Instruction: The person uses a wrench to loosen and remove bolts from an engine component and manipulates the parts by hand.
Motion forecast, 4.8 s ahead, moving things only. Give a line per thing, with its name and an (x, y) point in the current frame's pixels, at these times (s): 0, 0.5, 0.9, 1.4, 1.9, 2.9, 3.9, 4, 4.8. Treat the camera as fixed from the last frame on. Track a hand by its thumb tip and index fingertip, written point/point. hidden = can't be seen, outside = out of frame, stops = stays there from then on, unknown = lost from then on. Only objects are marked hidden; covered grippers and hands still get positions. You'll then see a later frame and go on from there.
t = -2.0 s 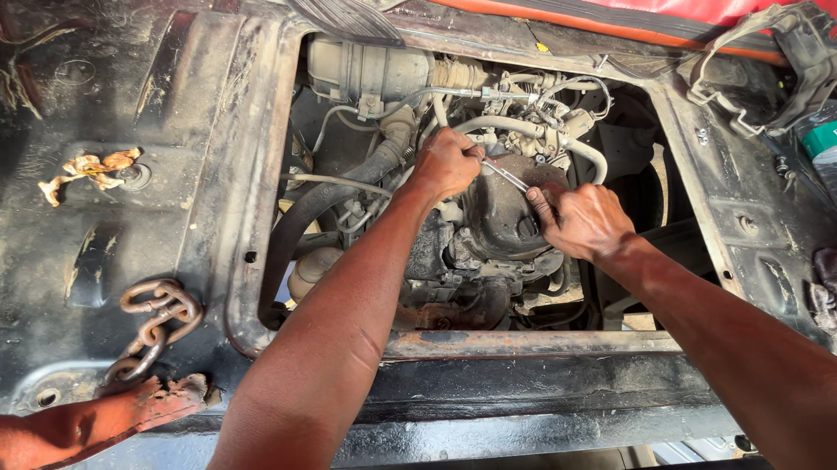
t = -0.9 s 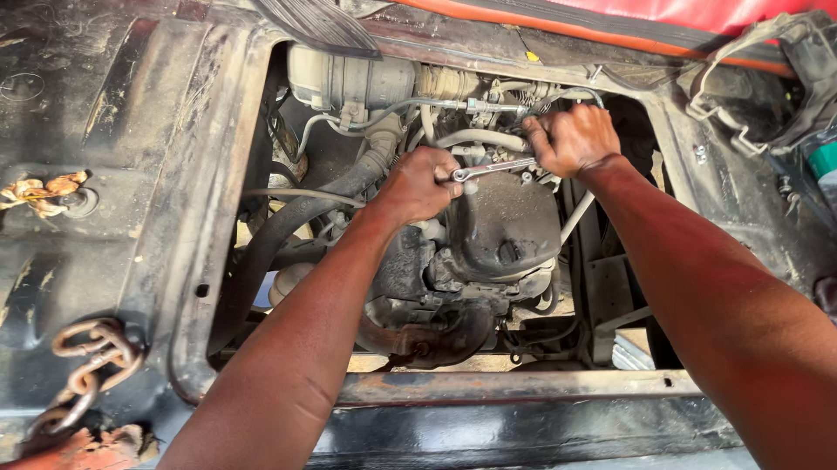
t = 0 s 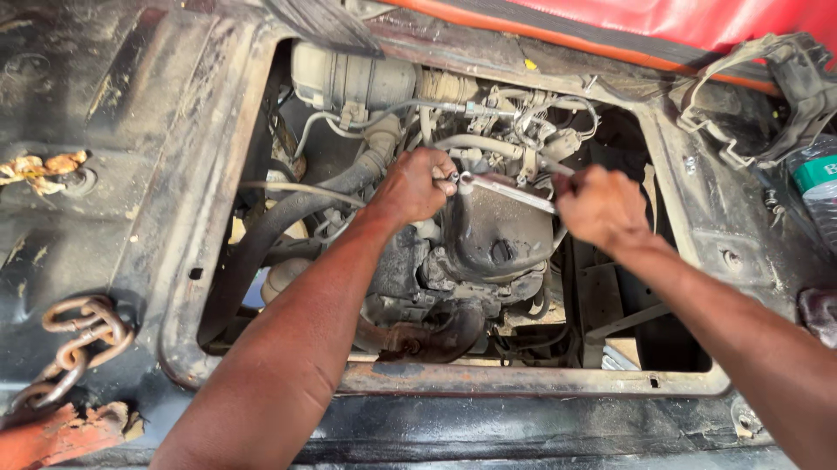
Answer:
silver ring wrench: (526, 197) (509, 214) (517, 203) (508, 156) (489, 135) (474, 220) (507, 233) (484, 230) (504, 158)
right hand: (557, 172)/(571, 188) (535, 203)/(556, 233) (545, 188)/(553, 196) (513, 112)/(528, 112) (490, 152)/(469, 139) (451, 178)/(449, 201) (469, 170)/(468, 187) (461, 173)/(459, 192) (501, 176)/(489, 177)

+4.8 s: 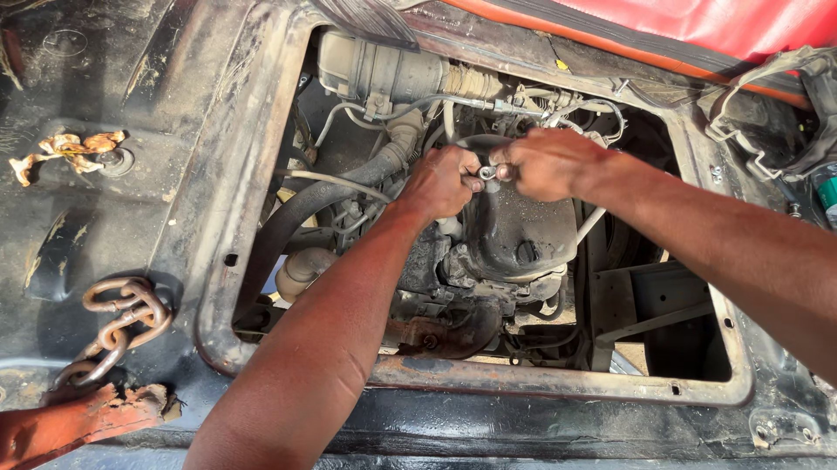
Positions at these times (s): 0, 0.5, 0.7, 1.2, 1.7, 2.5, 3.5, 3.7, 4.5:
silver ring wrench: (536, 157) (541, 141) (531, 233) (492, 243) (535, 149) (468, 240) (533, 149) (558, 176) (547, 210)
left hand: (480, 187)/(478, 172) (467, 190)/(466, 172) (467, 188)/(481, 182) (463, 190)/(469, 176) (484, 185)/(481, 175) (469, 198)/(472, 175) (477, 188)/(476, 173) (481, 186)/(475, 167) (471, 187)/(469, 178)
right hand: (533, 175)/(518, 175) (528, 155)/(513, 152) (496, 168)/(487, 179) (480, 179)/(470, 197) (524, 168)/(503, 159) (471, 179)/(460, 192) (512, 158)/(505, 149) (515, 141)/(515, 144) (499, 185)/(494, 195)

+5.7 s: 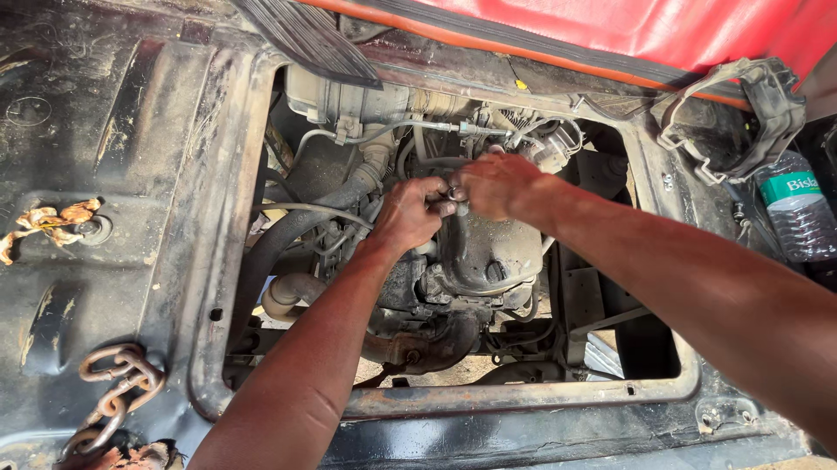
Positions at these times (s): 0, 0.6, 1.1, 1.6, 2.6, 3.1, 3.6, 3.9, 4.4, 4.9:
silver ring wrench: (507, 174) (477, 265) (498, 173) (507, 153) (509, 169) (506, 166) (509, 160) (504, 185) (507, 192) (530, 213)
left hand: (451, 214)/(450, 202) (434, 214)/(447, 192) (436, 213)/(446, 198) (448, 209)/(439, 206) (448, 210)/(451, 203) (452, 213)/(440, 204) (444, 210)/(448, 202) (448, 208)/(453, 201) stops
right hand: (479, 189)/(461, 184) (451, 189)/(449, 216) (480, 197)/(477, 195) (485, 176)/(465, 169) (485, 187)/(473, 180) (479, 195)/(466, 184) (493, 195)/(482, 188) (469, 201)/(484, 205) (477, 204)/(461, 194) (459, 178)/(442, 166)

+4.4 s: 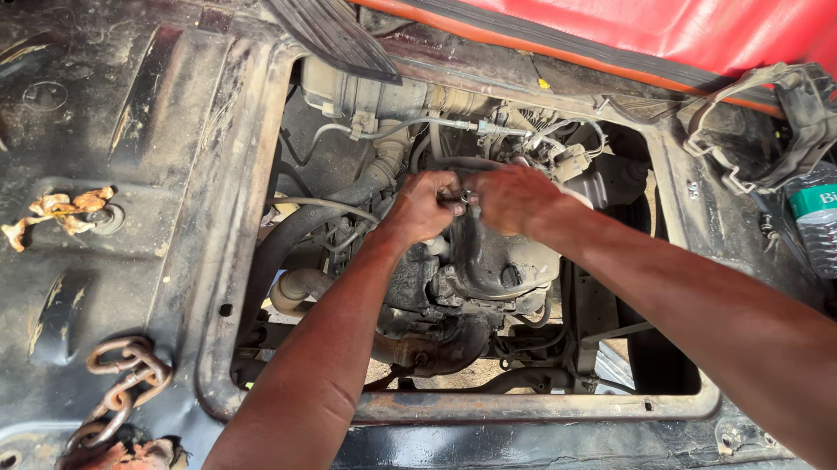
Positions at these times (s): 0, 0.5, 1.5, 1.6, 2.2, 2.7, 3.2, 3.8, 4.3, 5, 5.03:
silver ring wrench: (523, 196) (547, 218) (526, 168) (521, 250) (510, 171) (473, 252) (520, 158) (503, 184) (505, 172) (499, 171) (497, 171)
left hand: (459, 212)/(456, 203) (464, 213)/(458, 205) (464, 213)/(461, 204) (466, 211)/(462, 200) (462, 208)/(459, 206) (460, 208)/(466, 198) (467, 206)/(466, 197) (454, 205)/(462, 191) (462, 214)/(464, 173) stops
right hand: (492, 206)/(476, 196) (475, 179)/(457, 166) (481, 179)/(489, 182) (471, 184)/(480, 207) (497, 190)/(491, 191) (467, 186)/(453, 203) (499, 190)/(479, 178) (467, 205)/(485, 203) (492, 203)/(489, 192) (491, 200)/(468, 180) (494, 200)/(474, 183)

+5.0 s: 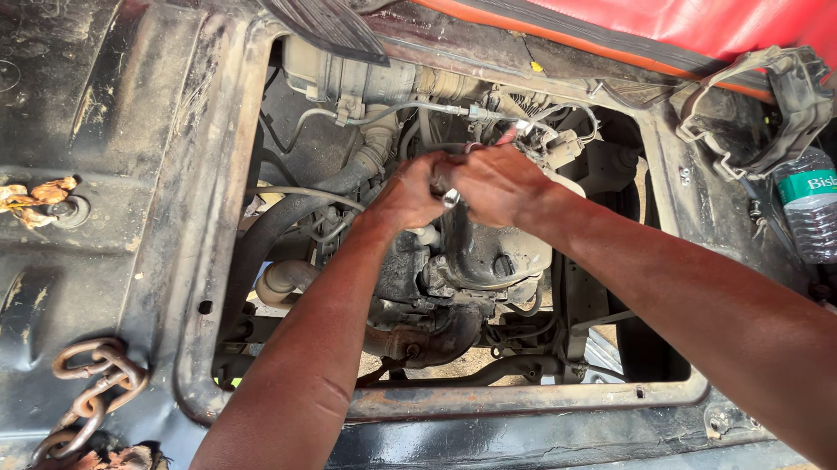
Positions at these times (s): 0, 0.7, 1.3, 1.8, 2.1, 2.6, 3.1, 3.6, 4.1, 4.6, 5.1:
silver ring wrench: (488, 162) (498, 164) (502, 177) (498, 170) (519, 182) (518, 186) (503, 183) (533, 198) (615, 223) (735, 268) (737, 246)
long metal socket: (442, 181) (445, 183) (445, 186) (445, 186) (445, 186) (446, 185) (447, 185) (440, 138) (417, 135) (434, 159) (441, 206)
left hand: (449, 209)/(452, 170) (447, 200)/(453, 176) (453, 209)/(449, 182) (447, 210)/(444, 200) (448, 209)/(445, 193) (450, 209)/(448, 193) (446, 213)/(452, 191) (449, 158)/(453, 156) (439, 149)/(435, 146) (443, 176)/(437, 165) (450, 198)/(449, 184)
right hand: (484, 193)/(464, 174) (470, 194)/(481, 181) (481, 198)/(485, 187) (488, 198)/(477, 181) (468, 192)/(485, 181) (477, 200)/(484, 184) (475, 203)/(470, 193) (464, 190)/(479, 182) (554, 185)/(575, 188) (687, 216)/(702, 208) (718, 204)/(721, 178)

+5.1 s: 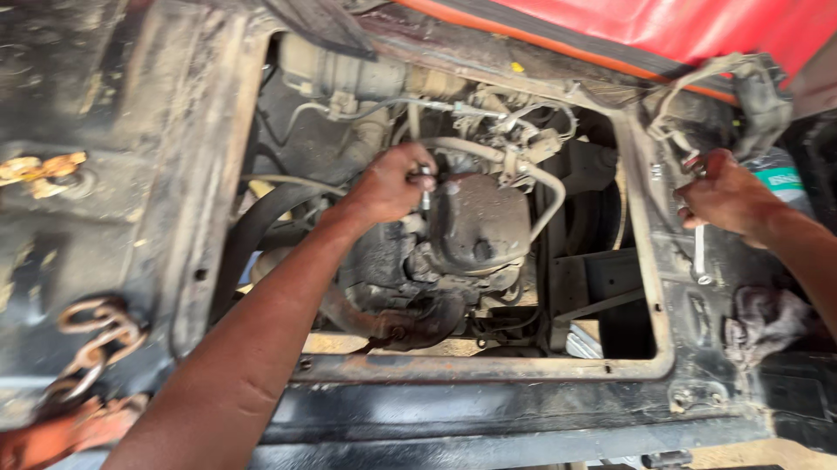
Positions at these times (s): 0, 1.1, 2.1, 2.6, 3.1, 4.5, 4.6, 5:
silver ring wrench: (700, 228) (534, 279) (492, 251) (489, 257) (488, 252) (477, 201) (477, 203) (486, 219)
long metal socket: (425, 191) (428, 230) stops
left hand: (433, 182)/(432, 170) (429, 247)/(429, 235) (446, 227)/(440, 231) (442, 228)/(429, 231) (439, 230)/(432, 231) (426, 252)/(423, 230) stops
right hand: (680, 189)/(685, 166) (487, 243)/(484, 247) (498, 241)/(512, 260) (496, 252)/(504, 268) (495, 250)/(505, 257) (475, 164)/(481, 161) (470, 164)/(485, 169) (474, 185)/(496, 202)

